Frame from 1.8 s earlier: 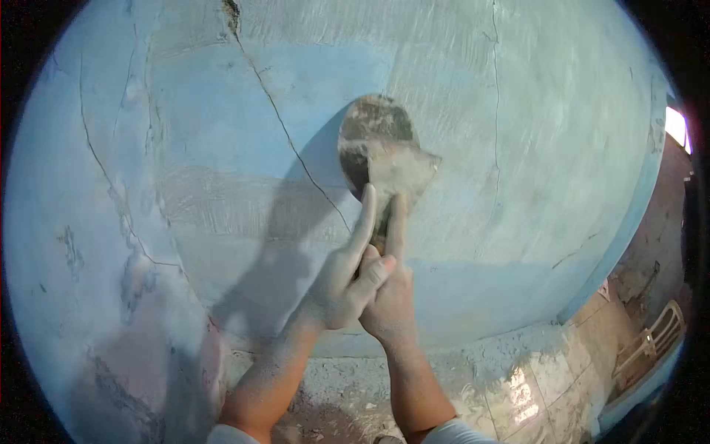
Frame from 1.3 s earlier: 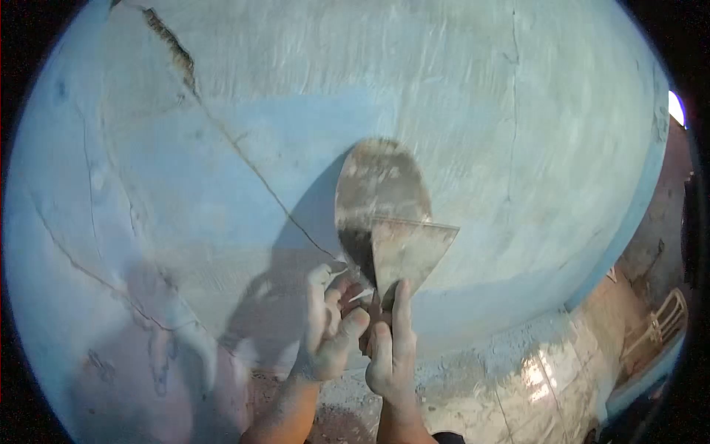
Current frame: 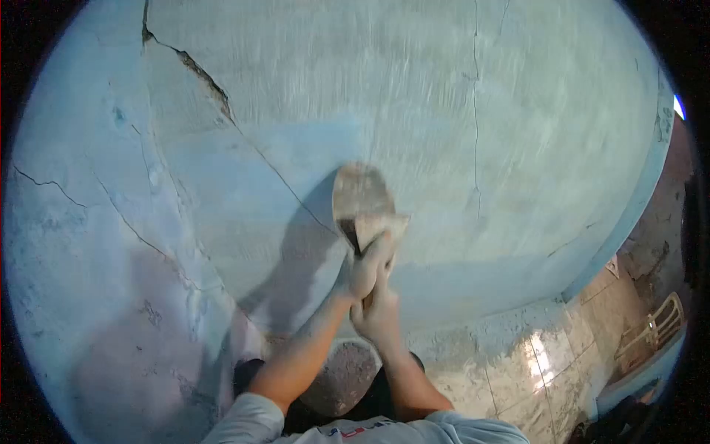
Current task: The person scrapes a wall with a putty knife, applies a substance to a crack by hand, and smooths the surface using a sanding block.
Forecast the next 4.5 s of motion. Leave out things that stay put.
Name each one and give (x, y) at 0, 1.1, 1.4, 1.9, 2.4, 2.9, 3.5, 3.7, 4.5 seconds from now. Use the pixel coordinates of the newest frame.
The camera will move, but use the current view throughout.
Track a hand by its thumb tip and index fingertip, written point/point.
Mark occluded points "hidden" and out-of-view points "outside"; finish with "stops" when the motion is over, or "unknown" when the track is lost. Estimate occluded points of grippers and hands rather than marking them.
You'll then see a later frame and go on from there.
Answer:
putty knife with wooden handle: (375, 240) (366, 246) (373, 220) (365, 241) (378, 195) (380, 200) (376, 211) (367, 215) (359, 232)
oval metal trowel: (363, 206) (357, 215) (361, 188) (354, 211) (366, 162) (368, 168) (364, 178) (358, 183) (351, 199)
left hand: (386, 237)/(394, 241) (372, 241)/(384, 242) (374, 219)/(385, 219) (369, 225)/(380, 226) (385, 193)/(394, 199) (383, 196)/(395, 197) (381, 210)/(391, 211) (370, 209)/(383, 212) (362, 219)/(373, 219)
right hand: (356, 287)/(380, 250) (355, 293)/(369, 253) (356, 284)/(372, 242) (349, 288)/(366, 248) (358, 257)/(378, 213) (361, 262)/(378, 220) (357, 270)/(376, 227) (349, 277)/(366, 232) (345, 286)/(361, 245)

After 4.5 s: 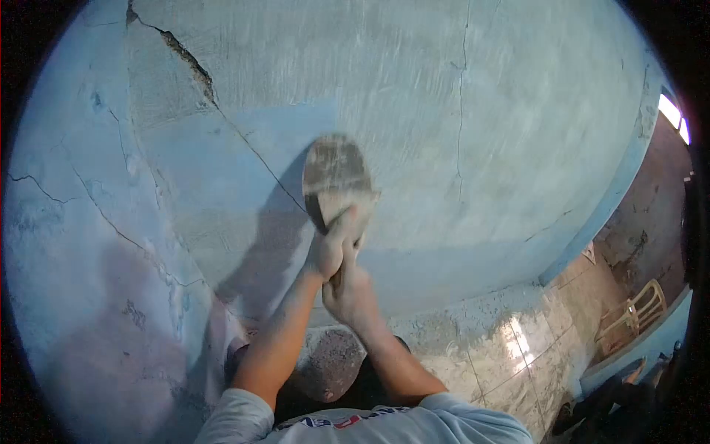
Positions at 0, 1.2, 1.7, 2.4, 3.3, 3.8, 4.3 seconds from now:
putty knife with wooden handle: (345, 218) (341, 227) (345, 199) (335, 228) (345, 175) (332, 192) (325, 226)
oval metal trowel: (336, 184) (328, 197) (328, 166) (319, 197) (328, 145) (327, 158) (322, 198)
left hand: (349, 204)/(358, 204) (350, 213)/(362, 214) (351, 194)/(361, 199) (344, 211)/(351, 225) (350, 178)/(360, 180) (338, 183)/(350, 185) (330, 207)/(341, 214)
right hand: (331, 272)/(347, 230) (331, 278)/(348, 234) (326, 257)/(341, 214) (323, 276)/(340, 235) (331, 245)/(350, 195) (330, 260)/(339, 210) (318, 285)/(328, 239)

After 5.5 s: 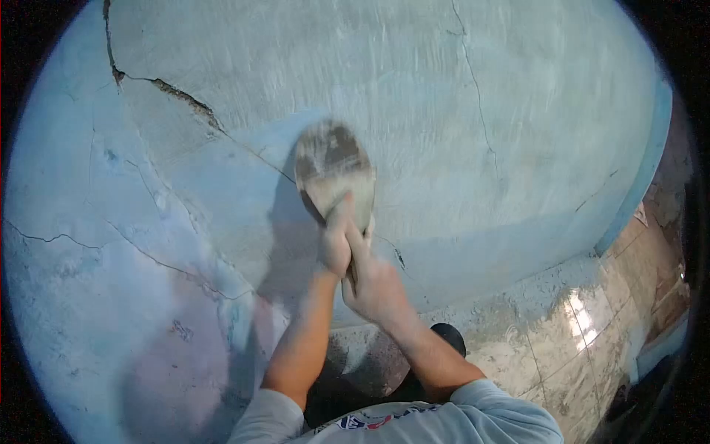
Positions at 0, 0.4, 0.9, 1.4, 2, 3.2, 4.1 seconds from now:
putty knife with wooden handle: (343, 200) (337, 202) (332, 179) (335, 223) (320, 177) (320, 222) (324, 212)
oval metal trowel: (334, 172) (328, 173) (321, 148) (325, 194) (310, 147) (311, 189) (312, 182)
left hand: (343, 194)/(359, 196) (334, 192)/(354, 196) (334, 173)/(357, 185) (330, 213)/(346, 201) (319, 181)/(339, 179) (316, 215)/(330, 206) (319, 206)/(337, 199)
right hand: (348, 266)/(348, 219) (341, 276)/(345, 226) (339, 255)/(343, 200) (341, 281)/(342, 234) (320, 255)/(323, 198) (323, 282)/(327, 235) (332, 277)/(336, 229)

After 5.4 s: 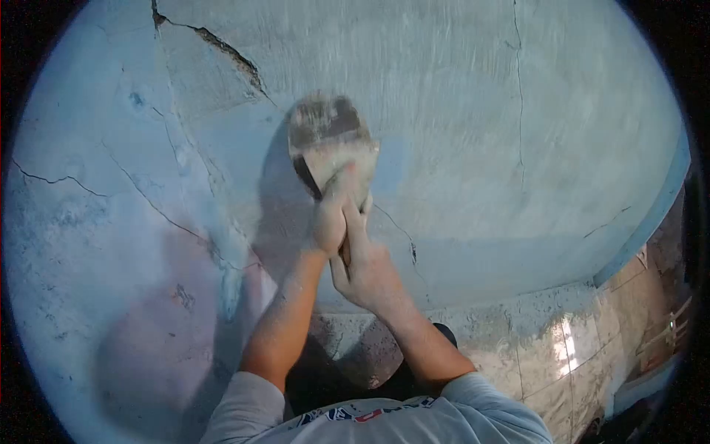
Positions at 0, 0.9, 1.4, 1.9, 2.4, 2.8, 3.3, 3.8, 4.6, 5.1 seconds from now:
putty knife with wooden handle: (342, 174) (350, 211) (340, 173) (342, 185) (340, 202) (335, 189) (328, 175) (355, 200) (323, 271) (366, 325)
oval metal trowel: (330, 145) (336, 182) (323, 145) (326, 158) (322, 176) (315, 163) (314, 152) (347, 173) (310, 241) (388, 289)
left hand: (340, 169)/(362, 185) (353, 194)/(361, 194) (342, 180)/(354, 173) (346, 189)/(362, 186) (341, 191)/(353, 199) (339, 185)/(354, 188) (332, 178)/(355, 178) (322, 193)/(372, 207) (326, 268)/(338, 271) (383, 336)/(383, 321)
right hand: (339, 252)/(352, 195) (349, 271)/(360, 228) (342, 250)/(353, 200) (345, 258)/(353, 209) (338, 265)/(347, 217) (337, 252)/(347, 204) (354, 251)/(338, 200) (385, 254)/(359, 213) (352, 322)/(354, 279) (393, 293)/(387, 291)

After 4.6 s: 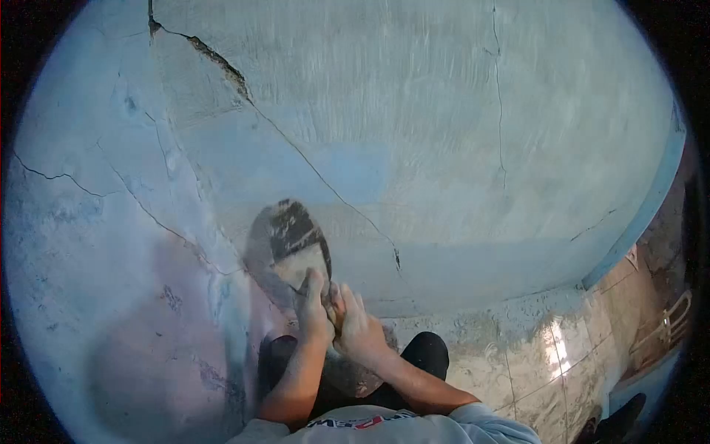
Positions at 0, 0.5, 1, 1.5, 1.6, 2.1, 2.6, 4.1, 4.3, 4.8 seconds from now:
putty knife with wooden handle: (306, 275) (349, 329) (285, 348) (281, 345) (277, 347) (279, 340) (284, 337) (297, 348) (294, 357) (303, 357)
oval metal trowel: (293, 245) (371, 294) (437, 173) (328, 140) (406, 160) (372, 152) (351, 137) (207, 125) (344, 124) (324, 119)
left hand: (308, 272)/(321, 275) (366, 340)/(366, 325) (302, 343)/(301, 340) (293, 342)/(294, 341) (293, 339)/(294, 338) (292, 333)/(297, 333) (299, 330)/(300, 340) (307, 341)/(313, 341) (300, 350)/(306, 350) (315, 350)/(315, 356)
right hand: (335, 325)/(335, 282) (376, 297)/(370, 295) (437, 173)/(454, 168) (328, 142)/(337, 123) (401, 152)/(412, 135) (367, 142)/(385, 101) (354, 134)/(359, 85) (216, 122)/(204, 90) (330, 105)/(336, 63) (322, 105)/(327, 63)

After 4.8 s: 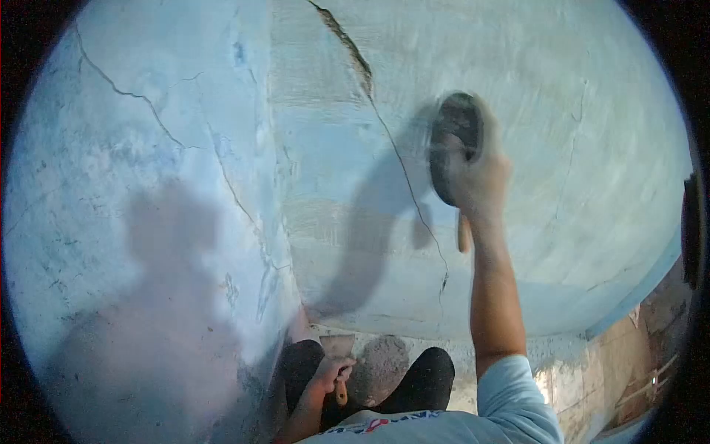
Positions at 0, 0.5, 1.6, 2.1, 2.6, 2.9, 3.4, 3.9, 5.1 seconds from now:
oval metal trowel: (457, 150) (379, 134) (436, 155) (397, 158) (380, 150) (348, 147) (382, 140) (407, 157) (400, 148)
left hand: (352, 360)/(351, 366) (349, 356)/(354, 359) (352, 351)/(350, 355) (355, 349)/(354, 352) (352, 352)/(351, 357) (354, 351)/(354, 354) stops
right hand: (458, 136)/(472, 100) (382, 129)/(382, 88) (433, 140)/(453, 99) (391, 142)/(400, 103) (374, 144)/(377, 104) (346, 133)/(351, 99) (375, 119)/(384, 83) (397, 135)/(411, 103) (407, 143)/(414, 105)

